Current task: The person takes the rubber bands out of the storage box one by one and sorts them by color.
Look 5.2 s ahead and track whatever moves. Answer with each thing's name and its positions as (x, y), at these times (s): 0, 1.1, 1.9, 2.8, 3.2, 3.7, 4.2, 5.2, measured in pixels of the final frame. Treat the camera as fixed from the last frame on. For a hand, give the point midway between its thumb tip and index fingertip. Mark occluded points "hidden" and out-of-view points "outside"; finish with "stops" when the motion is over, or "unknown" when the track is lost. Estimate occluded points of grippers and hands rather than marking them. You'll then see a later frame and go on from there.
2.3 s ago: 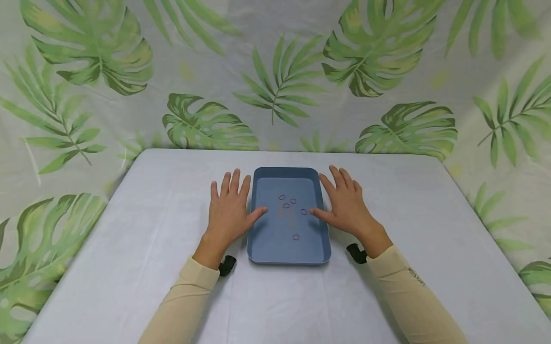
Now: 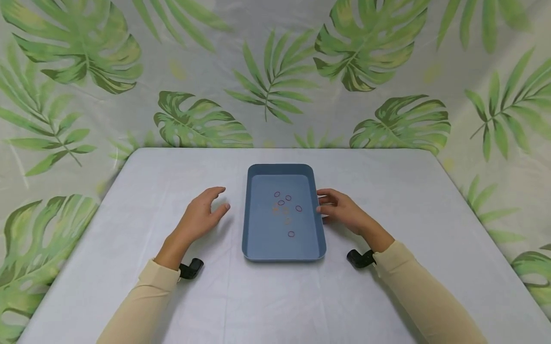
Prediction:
red rubber band: (276, 194) (276, 194) (276, 194) (276, 194) (276, 194) (276, 194) (276, 194) (282, 184)
left hand: (232, 196) (230, 194) (239, 190) (282, 186) (287, 184) (283, 184) (283, 189) (281, 192)

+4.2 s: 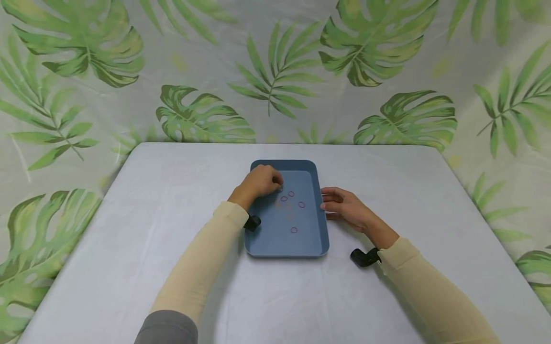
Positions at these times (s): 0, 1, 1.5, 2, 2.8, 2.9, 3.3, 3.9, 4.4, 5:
red rubber band: (280, 189) (285, 181) (289, 176) (275, 180) (216, 172) (210, 172) (197, 178) (193, 190) (193, 192) (197, 194)
left hand: (286, 186) (284, 189) (292, 176) (274, 183) (220, 171) (213, 172) (202, 177) (199, 185) (198, 188) (201, 192)

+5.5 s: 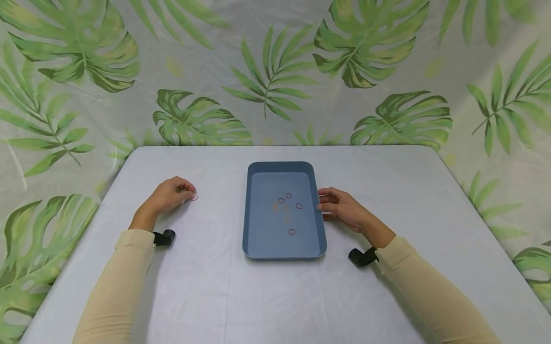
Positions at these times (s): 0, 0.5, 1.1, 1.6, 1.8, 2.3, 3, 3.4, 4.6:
left hand: (199, 192) (201, 183) (237, 174) (265, 180) (274, 177) (285, 178) (288, 179) (290, 180) (295, 180)

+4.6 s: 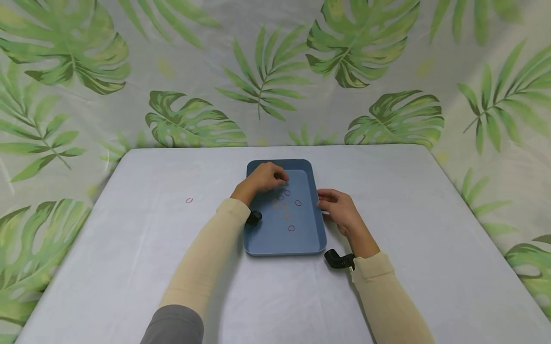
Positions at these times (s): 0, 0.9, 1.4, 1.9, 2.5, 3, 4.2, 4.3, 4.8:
red rubber band: (287, 193) (286, 192) (287, 192) (287, 184) (262, 184) (223, 190) (201, 192) (203, 193) (200, 198)
left hand: (290, 181) (291, 191) (290, 191) (292, 185) (267, 183) (228, 188) (205, 191) stops

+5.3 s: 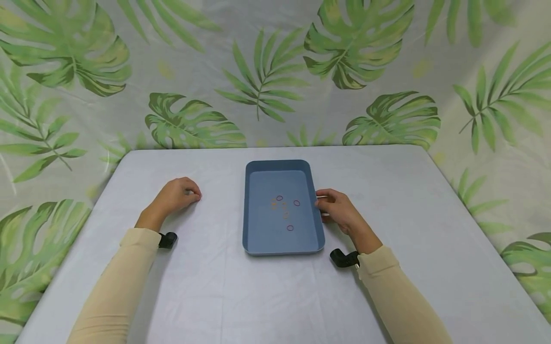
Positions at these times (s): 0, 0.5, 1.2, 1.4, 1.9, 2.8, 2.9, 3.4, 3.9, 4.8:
red rubber band: (297, 203) (297, 203) (297, 203) (297, 203) (297, 203) (297, 203) (297, 203) (297, 203) (297, 202) (262, 181)
left hand: (205, 196) (205, 194) (228, 178) (248, 178) (281, 186) (302, 197) (303, 199) (302, 200) (302, 200) (266, 181)

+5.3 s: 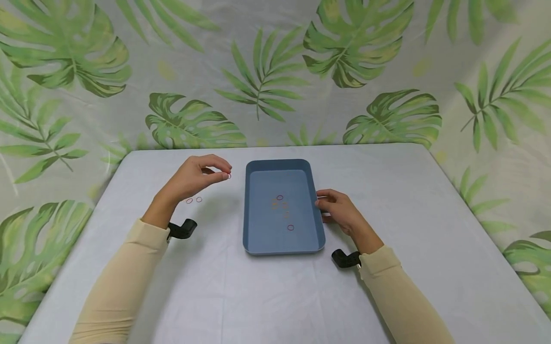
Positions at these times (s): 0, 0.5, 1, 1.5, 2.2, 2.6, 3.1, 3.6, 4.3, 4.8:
red rubber band: (229, 176) (216, 180) (211, 187) (211, 198) stops
left hand: (234, 174) (220, 179) (216, 184) (216, 196) (216, 198) (217, 190) (244, 180) (275, 199) (304, 214) (300, 223)

